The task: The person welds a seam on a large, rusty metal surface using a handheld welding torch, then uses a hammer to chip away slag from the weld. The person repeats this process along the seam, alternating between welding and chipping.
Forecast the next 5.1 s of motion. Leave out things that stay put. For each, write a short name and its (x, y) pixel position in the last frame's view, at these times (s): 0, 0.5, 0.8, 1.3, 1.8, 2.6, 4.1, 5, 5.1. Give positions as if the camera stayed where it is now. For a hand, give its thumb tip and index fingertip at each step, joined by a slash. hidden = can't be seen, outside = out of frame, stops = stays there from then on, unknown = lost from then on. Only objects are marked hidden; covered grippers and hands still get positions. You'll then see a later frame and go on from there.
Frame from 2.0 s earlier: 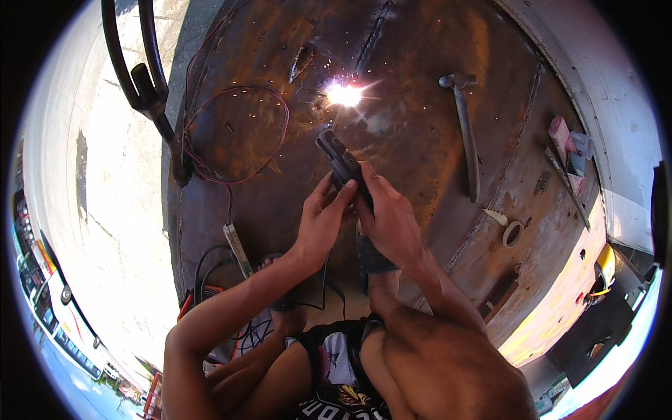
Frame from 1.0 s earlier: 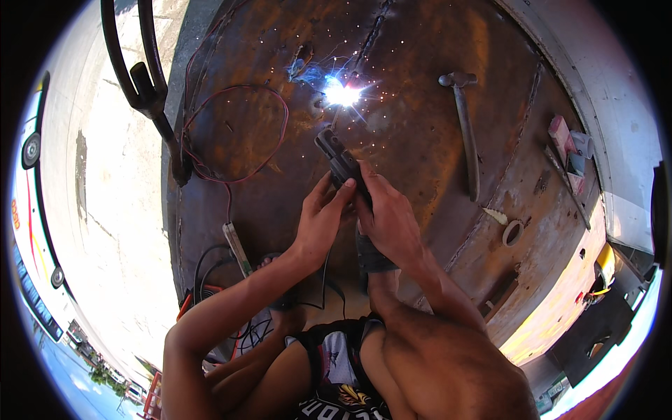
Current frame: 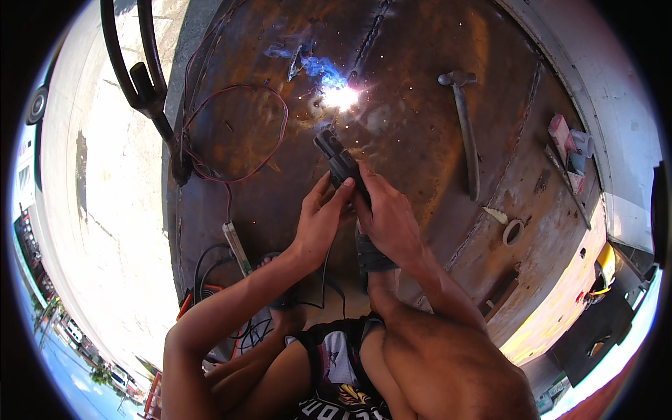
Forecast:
black welding electrode holder: (344, 167) (344, 167) (344, 167) (340, 173) (336, 179) (344, 169) stops
right hand: (354, 195)/(363, 161) (353, 195)/(362, 161) (353, 195)/(361, 162) (350, 205)/(359, 164) (351, 209)/(355, 172) (357, 196)/(363, 163) stops

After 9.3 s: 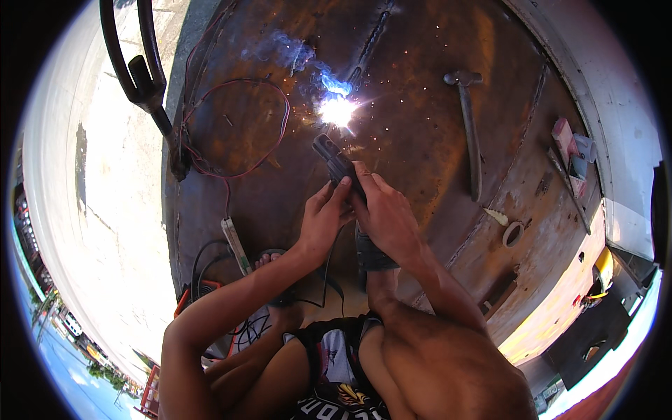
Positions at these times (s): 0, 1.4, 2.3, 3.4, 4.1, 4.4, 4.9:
black welding electrode holder: (343, 169) (343, 171) (341, 170) (340, 171) (406, 143) (370, 156) (357, 153)
left hand: (343, 180)/(356, 181) (342, 180)/(356, 183) (342, 180)/(355, 183) (341, 180)/(355, 185) (388, 197)/(371, 174) (371, 183)/(373, 175) (359, 173)/(361, 167)
right hand: (353, 193)/(359, 163) (353, 193)/(360, 164) (352, 196)/(358, 166) (352, 194)/(358, 165) (406, 164)/(416, 142) (379, 178)/(386, 145) (366, 177)/(372, 143)

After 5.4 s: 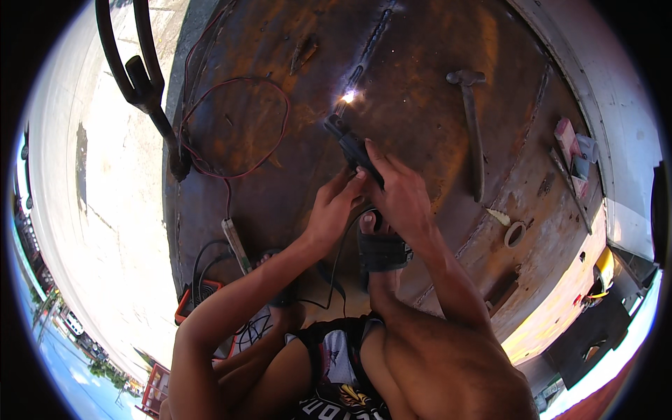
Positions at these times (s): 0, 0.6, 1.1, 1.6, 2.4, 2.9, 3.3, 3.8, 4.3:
black welding electrode holder: (356, 151) (354, 150) (352, 151) (350, 159) (435, 146) (407, 157) (323, 192) (236, 243) (178, 314)
left hand: (359, 173)/(361, 165) (359, 175)/(361, 169) (358, 175)/(361, 168) (337, 170)/(354, 169) (319, 271)/(316, 161) unknown
right hand: (366, 173)/(370, 141) (366, 172)/(368, 143) (364, 173)/(368, 143) (357, 186)/(369, 149) (411, 163)/(409, 164) (396, 185)/(394, 179) (324, 243)/(337, 189) (454, 164)/(473, 141) (474, 143)/(464, 147)

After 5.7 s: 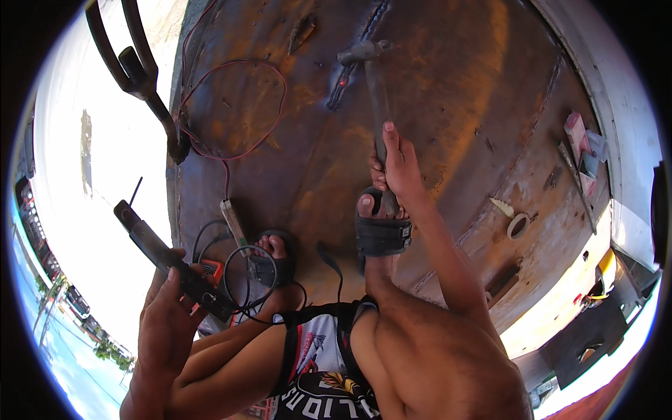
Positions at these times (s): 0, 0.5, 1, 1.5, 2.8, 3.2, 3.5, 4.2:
ball-peen hammer: (380, 118) (402, 120) (376, 127) (369, 128) (386, 130) (372, 124) (390, 123) (388, 112)
right hand: (398, 121)/(381, 150) (409, 127)/(384, 153) (388, 137)/(371, 161) (382, 142)/(365, 166) (398, 137)/(383, 161) (382, 136)/(369, 162) (405, 128)/(388, 156) (402, 120)/(391, 146)

